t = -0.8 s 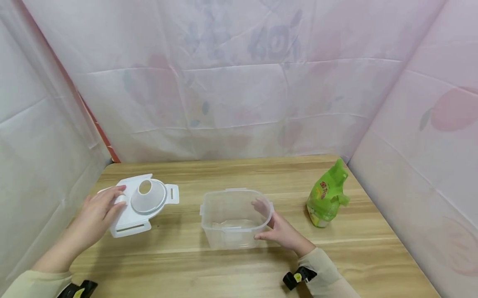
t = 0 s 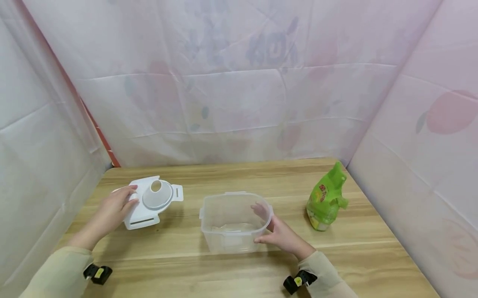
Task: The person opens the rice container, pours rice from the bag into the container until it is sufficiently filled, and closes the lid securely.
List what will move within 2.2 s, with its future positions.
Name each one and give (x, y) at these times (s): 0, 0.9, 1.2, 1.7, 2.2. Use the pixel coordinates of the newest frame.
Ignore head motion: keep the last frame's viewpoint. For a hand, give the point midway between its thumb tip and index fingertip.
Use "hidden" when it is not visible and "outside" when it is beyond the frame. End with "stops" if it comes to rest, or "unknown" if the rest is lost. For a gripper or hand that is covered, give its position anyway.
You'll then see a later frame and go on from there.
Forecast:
white container lid with spout: (144, 200) (157, 193) stops
left hand: (140, 199) (157, 188) stops

